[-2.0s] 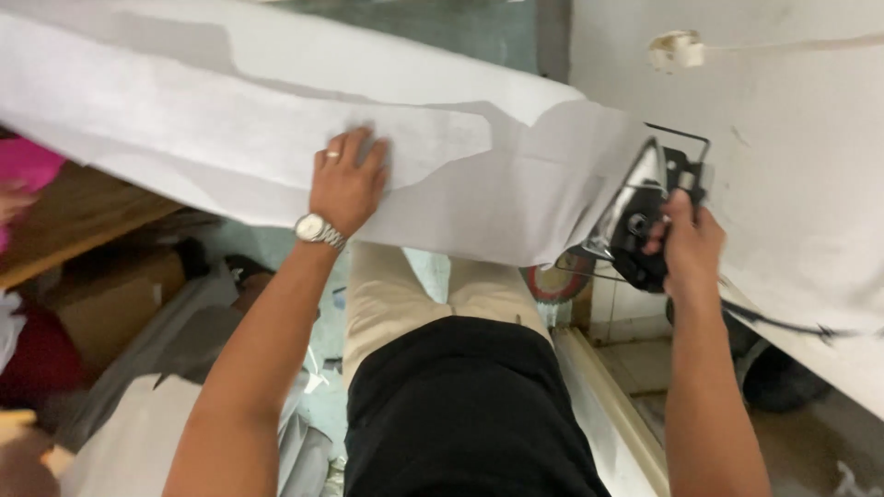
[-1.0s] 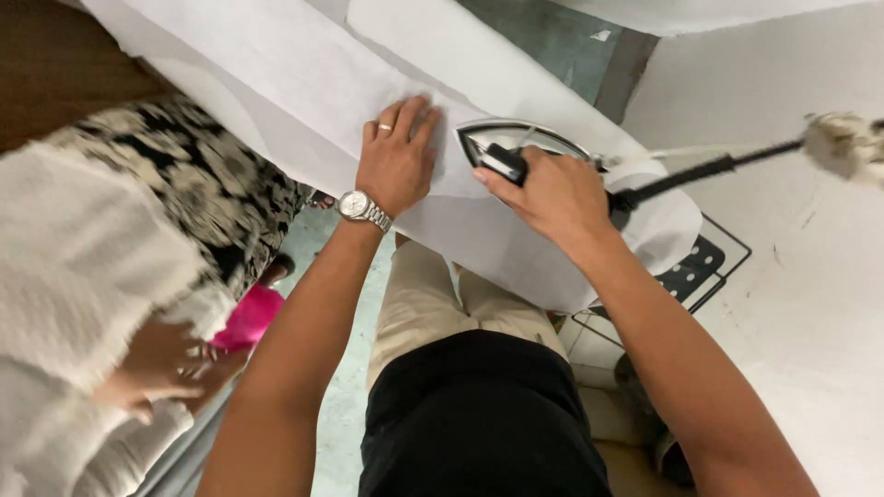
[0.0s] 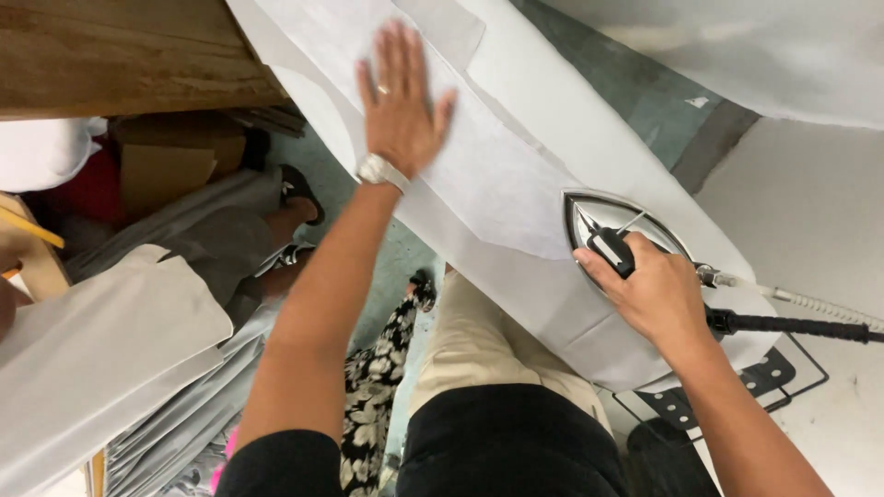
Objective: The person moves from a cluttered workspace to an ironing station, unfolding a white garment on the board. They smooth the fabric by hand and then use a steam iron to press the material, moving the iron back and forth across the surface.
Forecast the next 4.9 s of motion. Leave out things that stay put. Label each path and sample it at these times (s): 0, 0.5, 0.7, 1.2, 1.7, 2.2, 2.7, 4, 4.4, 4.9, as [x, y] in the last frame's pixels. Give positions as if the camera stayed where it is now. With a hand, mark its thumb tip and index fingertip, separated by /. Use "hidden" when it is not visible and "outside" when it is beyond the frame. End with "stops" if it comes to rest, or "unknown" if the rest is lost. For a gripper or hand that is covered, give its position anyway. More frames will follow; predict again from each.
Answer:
steam iron with black handle: [631, 251] [626, 257] [625, 253] [632, 248] [699, 289] [582, 227] [569, 217] [507, 201] [505, 209] [509, 195]
left hand: [456, 84]/[410, 30] outside outside [525, 200]/[539, 176] [521, 203]/[541, 172] [501, 194]/[511, 172] [434, 135]/[444, 99] [391, 105]/[409, 78] [307, 23]/outside [339, 56]/[372, 12]
right hand: [581, 253]/[621, 268] [583, 274]/[628, 279] [582, 268]/[627, 274] [578, 259]/[625, 263] [680, 278]/[711, 306] [564, 209]/[589, 240] [535, 200]/[573, 221] [502, 169]/[520, 226] [501, 179]/[517, 215] [499, 168]/[517, 225]

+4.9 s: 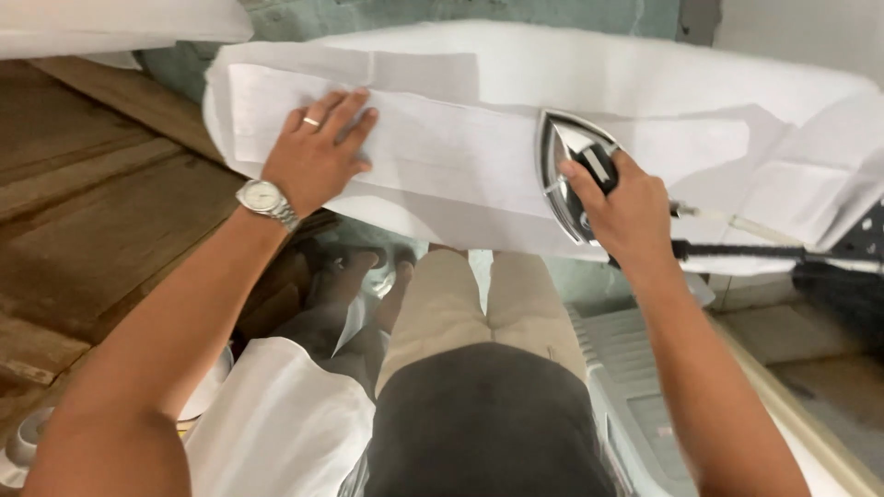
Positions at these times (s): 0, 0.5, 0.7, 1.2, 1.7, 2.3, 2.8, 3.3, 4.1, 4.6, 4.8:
steam iron with black handle: [588, 178] [529, 165] [531, 165] [533, 173] [455, 149] [387, 113] [386, 144] [290, 116] [282, 173] [265, 97] [271, 115]
left hand: [367, 163]/[371, 112] [364, 168]/[372, 115] [378, 165]/[384, 127] [328, 156]/[332, 103] [325, 157]/[325, 109] [281, 147]/[269, 96] [286, 151]/[274, 93] [161, 91]/[156, 71] [220, 193]/[250, 175] [229, 180]/[234, 160] [232, 198]/[241, 176]
right hand: [567, 163]/[610, 197] [478, 169]/[522, 173] [487, 166]/[535, 176] [495, 173]/[540, 178] [397, 158]/[454, 166] [322, 132]/[383, 137] [338, 162]/[396, 161] [224, 130]/[299, 129] [222, 209]/[289, 191] [185, 102]/[266, 88] [203, 155]/[275, 131]

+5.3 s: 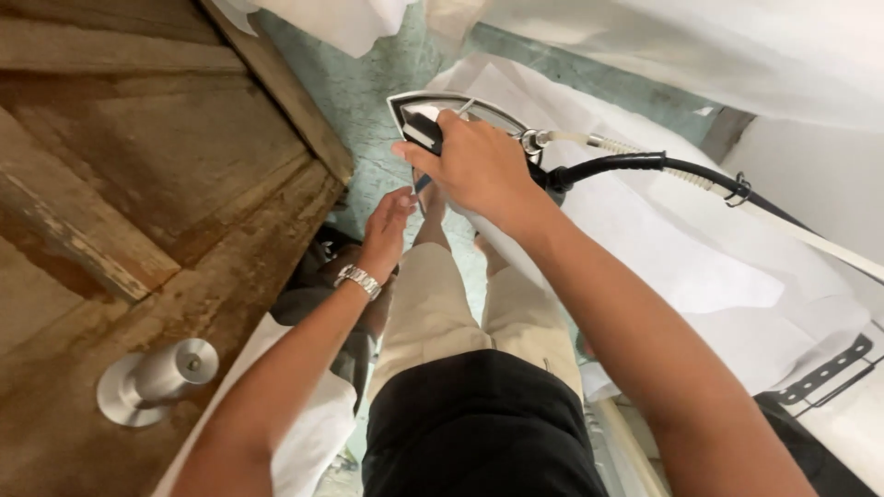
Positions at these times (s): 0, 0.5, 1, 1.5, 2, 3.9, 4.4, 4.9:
steam iron with black handle: [463, 144] [596, 236] [612, 248] [536, 133] [499, 151] [691, 243] [765, 285] [837, 293]
left hand: [405, 196]/[411, 187] [463, 149]/[389, 121] [441, 127]/[382, 108] [431, 129]/[403, 109] [396, 133]/[410, 111] unknown
right hand: [400, 147]/[447, 152] [550, 245]/[586, 243] [569, 263]/[603, 244] [489, 103]/[548, 122] [442, 162]/[491, 148] [657, 251]/[680, 246] [730, 308]/[758, 291] [814, 297]/[821, 278]

